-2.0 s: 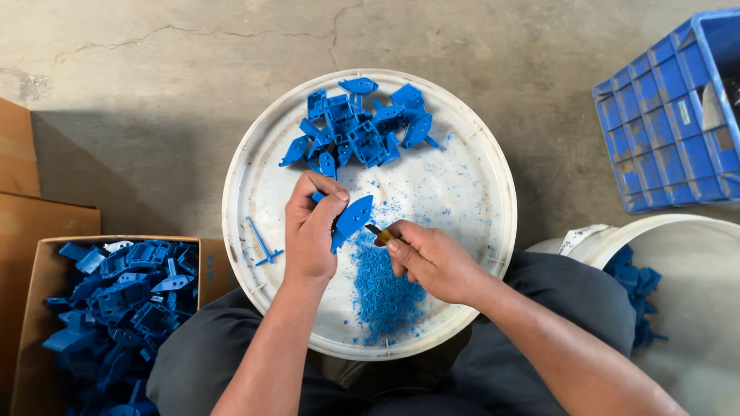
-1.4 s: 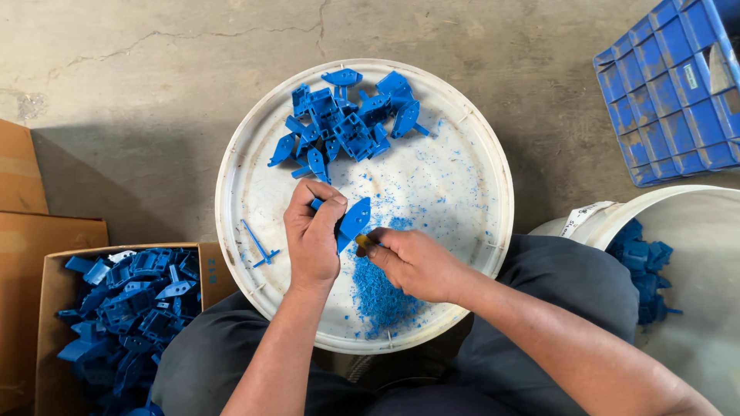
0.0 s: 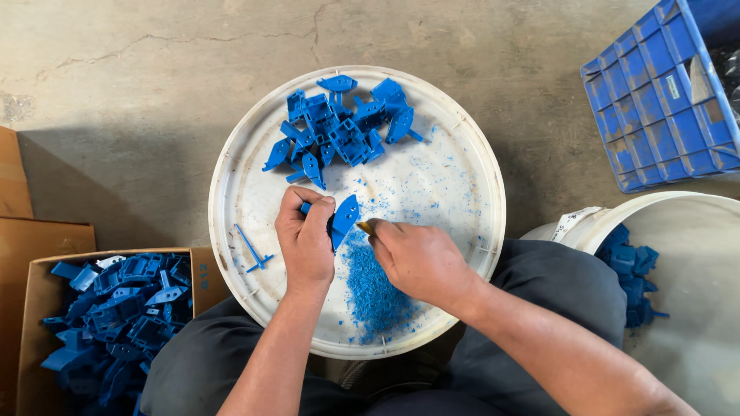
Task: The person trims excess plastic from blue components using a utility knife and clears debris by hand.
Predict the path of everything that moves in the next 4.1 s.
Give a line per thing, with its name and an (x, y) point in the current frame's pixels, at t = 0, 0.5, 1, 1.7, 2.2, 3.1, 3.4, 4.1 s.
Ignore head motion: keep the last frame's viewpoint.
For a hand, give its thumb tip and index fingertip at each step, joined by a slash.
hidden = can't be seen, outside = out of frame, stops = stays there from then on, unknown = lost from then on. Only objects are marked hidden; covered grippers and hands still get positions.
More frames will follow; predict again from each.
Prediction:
yellow utility knife: (367, 228) (364, 248) (365, 230) (361, 240) (362, 241) (380, 250) (392, 222) (396, 203)
left hand: (327, 200)/(324, 208) (334, 196)/(330, 201) (324, 189)/(321, 195) (331, 206)/(324, 211) (333, 208)/(325, 212) (335, 208)/(325, 212) (348, 214)/(339, 218) (371, 254)/(357, 194)
right hand: (374, 242)/(382, 239) (370, 264)/(363, 246) (370, 243)/(375, 241) (364, 253)/(366, 246) (364, 254)/(370, 250) (381, 261)/(392, 260) (396, 235)/(399, 229) (397, 217)/(390, 208)

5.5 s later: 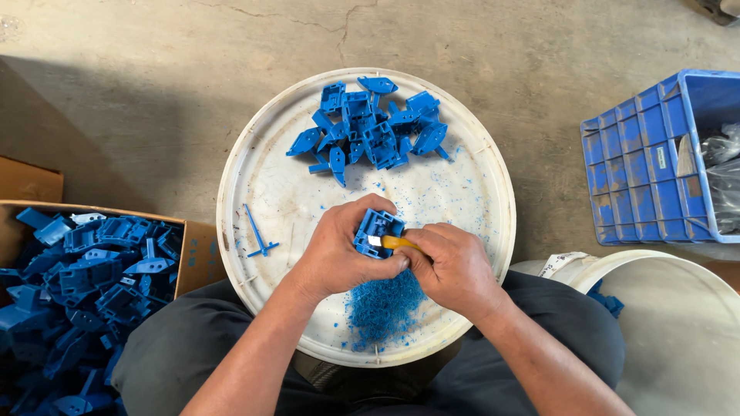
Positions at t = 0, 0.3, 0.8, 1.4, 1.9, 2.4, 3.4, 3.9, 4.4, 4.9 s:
yellow utility knife: (394, 242) (396, 234) (397, 236) (403, 225) (403, 241) (400, 242) (402, 230) (403, 235) (400, 232) (402, 223)
left hand: (406, 263)/(396, 222) (413, 250)/(391, 217) (415, 251)/(396, 218) (413, 243)/(385, 204) (405, 263)/(393, 215) (404, 267)/(393, 220) (404, 248)/(387, 210) (390, 247)/(392, 213) (389, 247)/(390, 214) (408, 242)/(384, 210)
right hand: (402, 251)/(404, 238) (405, 244)/(404, 230) (409, 248)/(404, 230) (413, 236)/(405, 231) (406, 250)/(404, 241) (404, 250)/(405, 241) (409, 238)/(405, 232) (409, 236)/(412, 240) (404, 237)/(403, 228) (408, 231)/(403, 216)

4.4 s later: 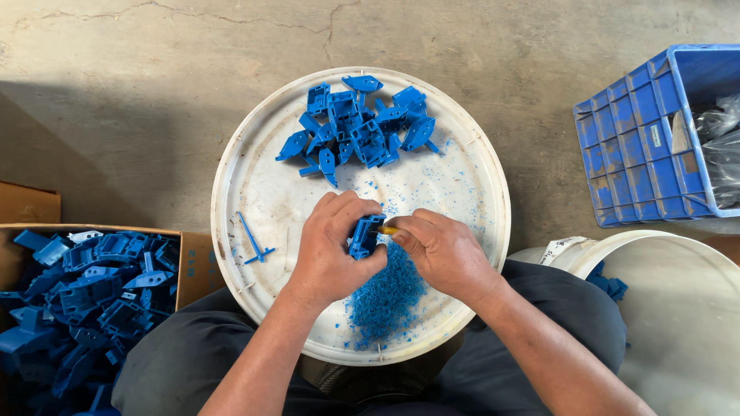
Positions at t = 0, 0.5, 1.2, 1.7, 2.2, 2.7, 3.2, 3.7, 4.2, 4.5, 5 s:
left hand: (379, 246)/(377, 213) (398, 239)/(372, 210) (401, 245)/(376, 210) (397, 250)/(377, 212) (398, 241)/(375, 209) (401, 243)/(376, 207) (400, 243)/(377, 209) (399, 243)/(375, 208) (396, 242)/(374, 208) (392, 247)/(373, 210) (382, 258)/(378, 220)
right hand: (394, 235)/(392, 226) (398, 228)/(391, 214) (402, 226)/(402, 232) (395, 234)/(402, 244) (397, 232)/(397, 227) (402, 233)/(397, 221) (402, 232)/(396, 218) (401, 234)/(396, 218) (403, 233)/(396, 217) (397, 238)/(394, 230) (391, 249)/(394, 246)

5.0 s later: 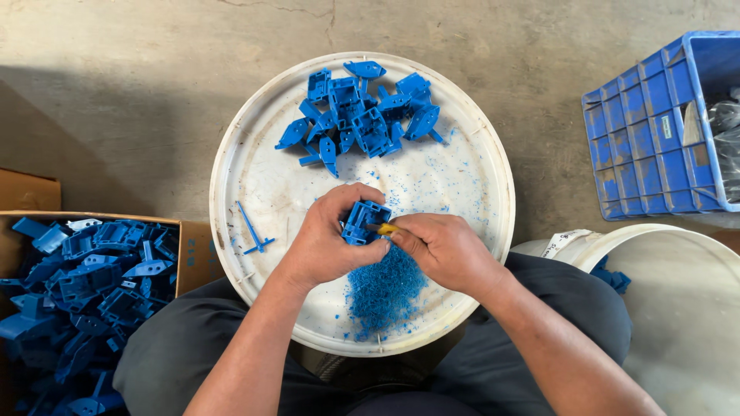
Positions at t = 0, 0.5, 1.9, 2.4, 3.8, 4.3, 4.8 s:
yellow utility knife: (387, 229) (395, 232) (388, 238) (388, 234) (386, 243) (420, 210) (392, 236)
blue plastic component: (365, 223) (367, 226) (368, 230) (366, 230) (365, 235) (346, 218) (364, 239)
left hand: (383, 245)/(380, 206) (384, 251)/(383, 211) (387, 254)/(385, 213) (387, 253)/(385, 213) (386, 264)/(383, 221) (355, 243)/(342, 204) (366, 254)/(371, 212)
right hand: (392, 236)/(395, 233) (393, 242)/(395, 221) (392, 246)/(396, 235) (393, 241)/(397, 232) (391, 251)/(396, 239) (404, 223)/(408, 207) (376, 252)/(376, 205)

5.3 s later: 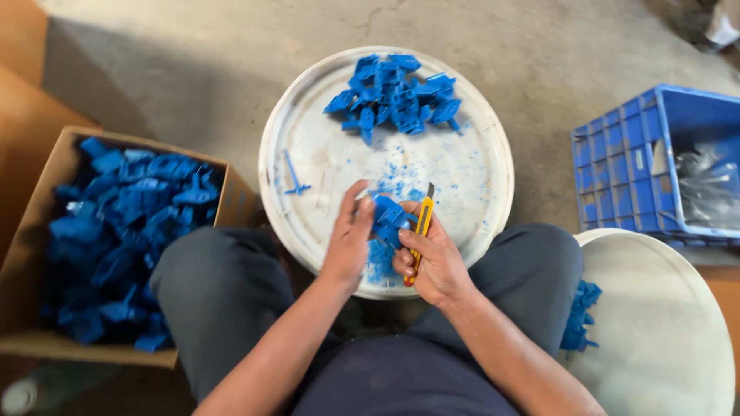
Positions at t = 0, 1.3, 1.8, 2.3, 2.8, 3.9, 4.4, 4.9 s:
yellow utility knife: (421, 232) hidden hidden hidden (443, 252) (413, 238) (405, 255) (425, 237)
blue plastic component: (390, 220) (416, 233) (422, 246) (438, 247) (392, 230) (382, 222) (382, 220) (394, 237)
left hand: (369, 202)/(369, 184) (413, 223)/(410, 209) (427, 240)/(419, 221) (442, 237)/(433, 218) (367, 213)/(385, 208) (370, 224)/(382, 211) (369, 213)/(380, 205) (376, 203)/(397, 210)
right hand: (402, 232)/(403, 207) (436, 231)/(429, 230) (433, 244)/(430, 248) (450, 266)/(438, 260) (425, 256)/(428, 237) (385, 253)/(413, 243) (384, 257)/(404, 259) (393, 251)/(420, 241)

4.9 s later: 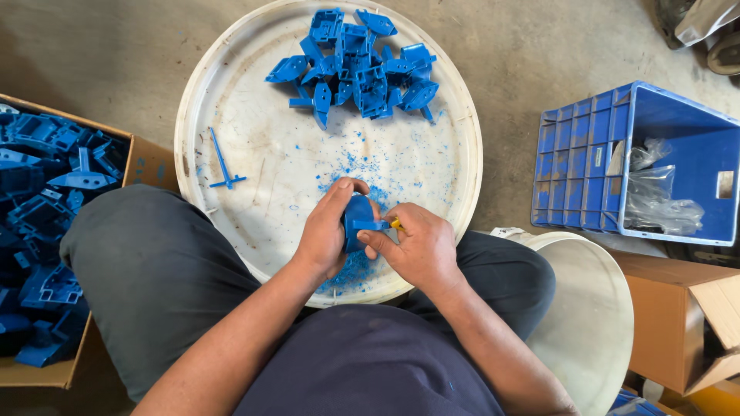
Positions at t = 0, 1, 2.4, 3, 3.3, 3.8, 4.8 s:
yellow utility knife: (395, 224) (392, 237) (390, 225) (394, 243) (434, 190) (285, 183) (414, 197)
blue plastic component: (361, 222) (360, 228) (355, 227) (368, 217) (393, 191) hidden hidden
blue plastic component: (419, 95) (419, 95) (419, 95) (419, 95) (419, 95) (419, 95) (394, 182)
left hand: (343, 180)/(366, 189) (352, 184)/(371, 202) (329, 175)/(353, 194) (340, 170)/(359, 187) (344, 154)/(373, 159) (329, 165)/(339, 150) (365, 179)/(358, 165)
right hand: (358, 239)/(389, 227) (360, 239)/(392, 247) (357, 245)/(393, 227) (372, 247)/(397, 242) (415, 184)/(416, 191) (275, 199)/(262, 176) (407, 207)/(407, 194)

